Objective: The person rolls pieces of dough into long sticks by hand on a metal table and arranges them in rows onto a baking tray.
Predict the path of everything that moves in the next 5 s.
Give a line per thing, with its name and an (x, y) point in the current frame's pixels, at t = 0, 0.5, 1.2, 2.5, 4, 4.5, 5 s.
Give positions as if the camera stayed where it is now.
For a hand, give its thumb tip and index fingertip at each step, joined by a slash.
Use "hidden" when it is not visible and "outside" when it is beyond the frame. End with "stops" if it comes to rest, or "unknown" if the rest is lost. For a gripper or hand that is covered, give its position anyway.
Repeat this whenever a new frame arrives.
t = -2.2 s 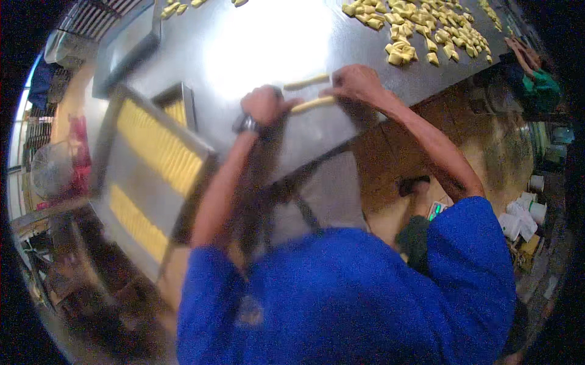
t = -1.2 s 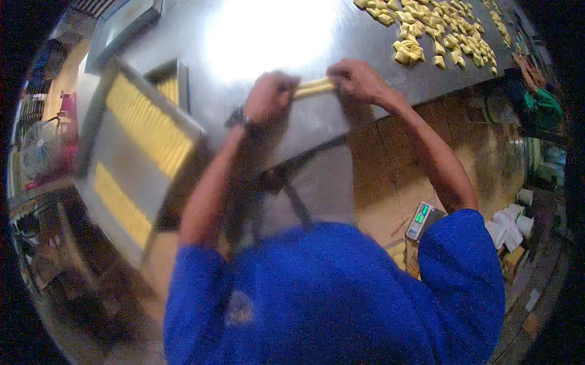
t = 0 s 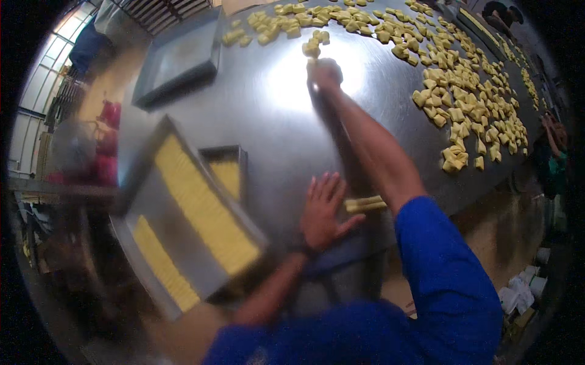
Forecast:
yellow dough stick: (313, 67) (349, 205) (377, 203) (374, 185) (366, 175) stops
left hand: (359, 215)/(343, 181) (337, 180)/(340, 171) (367, 178)/(365, 173) (363, 179)/(335, 168) (359, 167)/(330, 161) (357, 168)/(327, 164) (349, 175)/(350, 161)
right hand: (303, 67)/(314, 71) (350, 195)/(354, 177) (377, 184)/(380, 167) (375, 174)/(388, 162) (367, 169)/(382, 159) (370, 165)/(386, 157) (385, 168)/(385, 161)

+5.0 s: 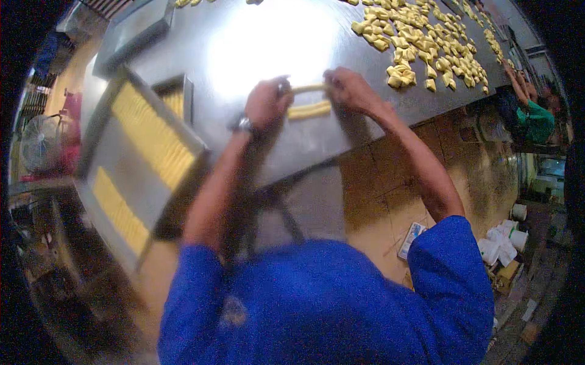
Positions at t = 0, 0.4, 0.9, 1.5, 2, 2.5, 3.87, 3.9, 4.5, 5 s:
yellow dough stick: (309, 114) (309, 114) (313, 114) (312, 85) (273, 136) stops
yellow dough stick: (308, 108) (308, 108) (312, 108) (309, 81) (268, 132) stops
yellow dough stick: (308, 89) (309, 101) (310, 103) (307, 77) (263, 131) stops
yellow dough stick: hidden hidden hidden hidden hidden hidden (286, 126) (287, 126) (318, 109) (321, 107)
left hand: (290, 91)/(290, 80) (290, 99)/(293, 92) (303, 120)/(298, 98) (279, 138)/(252, 113) (271, 166)/(239, 142) (275, 162)/(242, 137) (285, 115)/(293, 114) (288, 117)/(295, 115) (316, 104)/(301, 105) (313, 102)/(297, 99)
right hand: (326, 85)/(327, 80) (328, 93)/(324, 88) (330, 104)/(322, 94) (311, 76)/(312, 68) (279, 118)/(270, 96) (300, 47)/(304, 41) (298, 118)/(295, 107) (301, 118)/(299, 107) (322, 107)/(333, 98) (329, 102)/(345, 90)

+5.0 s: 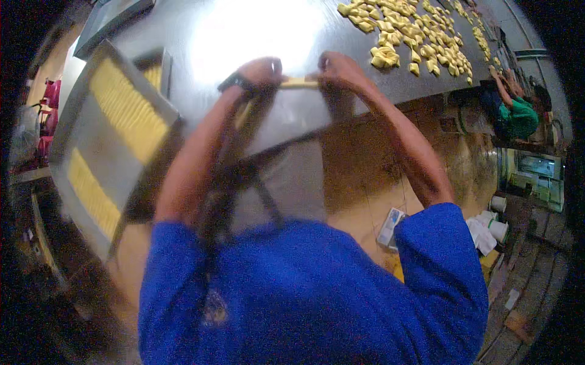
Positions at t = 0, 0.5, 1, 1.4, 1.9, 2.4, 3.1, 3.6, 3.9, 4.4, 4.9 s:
yellow dough stick: hidden hidden hidden hidden hidden hidden outside (262, 28) (271, 45) (304, 46) (299, 62)
left hand: (290, 79)/(274, 77) (301, 80)/(271, 78) (298, 79)/(267, 77) (296, 78)/(268, 73) (294, 70)/(265, 74) (257, 42)/(235, 45) (228, 59)/(207, 55) (230, 49)/(213, 46) (259, 43)/(265, 45) (298, 45)/(297, 47) (289, 58)/(272, 57)
right hand: (307, 80)/(325, 69) (310, 80)/(325, 70) (305, 77)/(321, 68) (303, 73)/(319, 67) (302, 70)/(318, 64) (310, 42)/(318, 47) outside (263, 26)/(265, 28) (278, 50)/(277, 38) (309, 44)/(306, 37) (306, 57)/(321, 50)

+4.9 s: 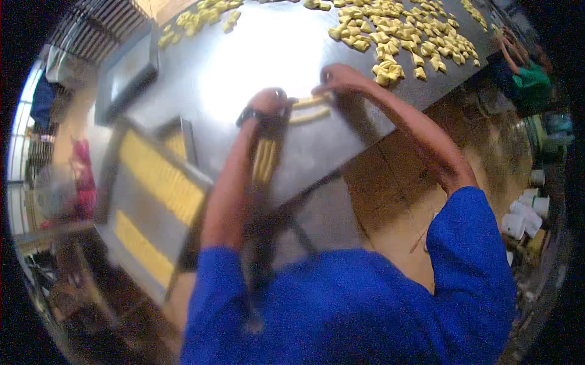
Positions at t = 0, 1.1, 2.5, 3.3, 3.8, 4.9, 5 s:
yellow dough stick: (308, 101) (307, 100) (303, 97) (307, 101) (316, 110) (308, 113) (308, 113)
yellow dough stick: hidden hidden hidden hidden hidden (242, 60) (251, 74)
left hand: (297, 100)/(281, 103) (301, 95)/(277, 103) (301, 105)/(275, 111) (290, 104)/(289, 94) (316, 129)/(310, 109) (263, 119)/(239, 109) (250, 110)/(233, 104)
right hand: (312, 96)/(326, 82) (311, 93)/(325, 83) (316, 102)/(332, 95) (326, 96)/(323, 93) (338, 119)/(325, 104) (236, 57)/(244, 55) (247, 75)/(254, 67)

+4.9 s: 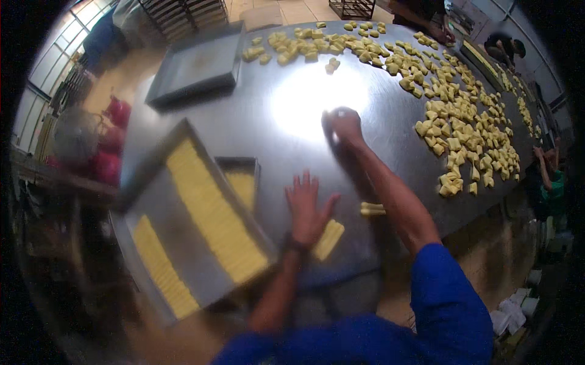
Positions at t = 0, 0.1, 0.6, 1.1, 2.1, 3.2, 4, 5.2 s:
yellow dough stick: (327, 117) (336, 143) (377, 245) (404, 210) (388, 192) (389, 188) (386, 186) (385, 205)
left hand: (334, 195)/(312, 173) (329, 184)/(310, 167) (368, 210)/(369, 206) (387, 181)/(380, 175) (366, 179)/(355, 172) (375, 180)/(350, 172) (368, 172)/(343, 166) (361, 188)/(363, 184)
right hand: (324, 112)/(330, 112) (333, 141)/(340, 133) (381, 218)/(378, 206) (398, 191)/(395, 180) (383, 179)/(395, 172) (383, 171)/(396, 171) (383, 171)/(394, 168) (393, 189)/(390, 183)

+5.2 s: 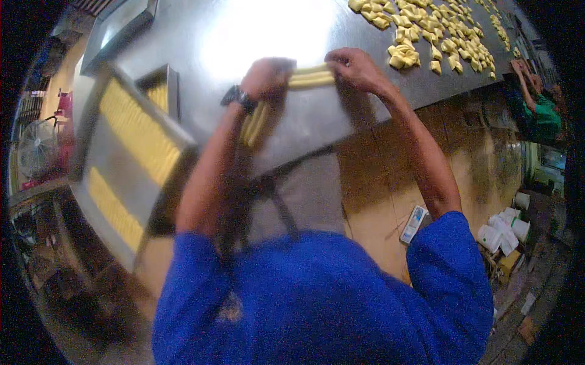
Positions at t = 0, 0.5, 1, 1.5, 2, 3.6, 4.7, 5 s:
yellow dough stick: (312, 83) (318, 84) (307, 77) (232, 92) stops
yellow dough stick: (311, 77) (317, 77) (304, 72) (229, 90) stops
yellow dough stick: (311, 69) (317, 72) (302, 67) (224, 87) stops
yellow dough stick: hidden hidden hidden hidden hidden (274, 109) (318, 85) (317, 82)
left hand: (289, 66)/(293, 64) (307, 89)/(305, 68) (307, 88)/(292, 58) (245, 184)/(230, 169) (259, 120)/(228, 97) (268, 106)/(275, 98) (304, 84)/(285, 78) (300, 77)/(286, 76)
right hand: (330, 64)/(327, 60) (335, 74)/(330, 59) (318, 56)/(321, 48) (233, 61)/(234, 62) (267, 44)/(261, 33) (276, 118)/(274, 104) (324, 83)/(340, 75) (332, 78)/(344, 74)

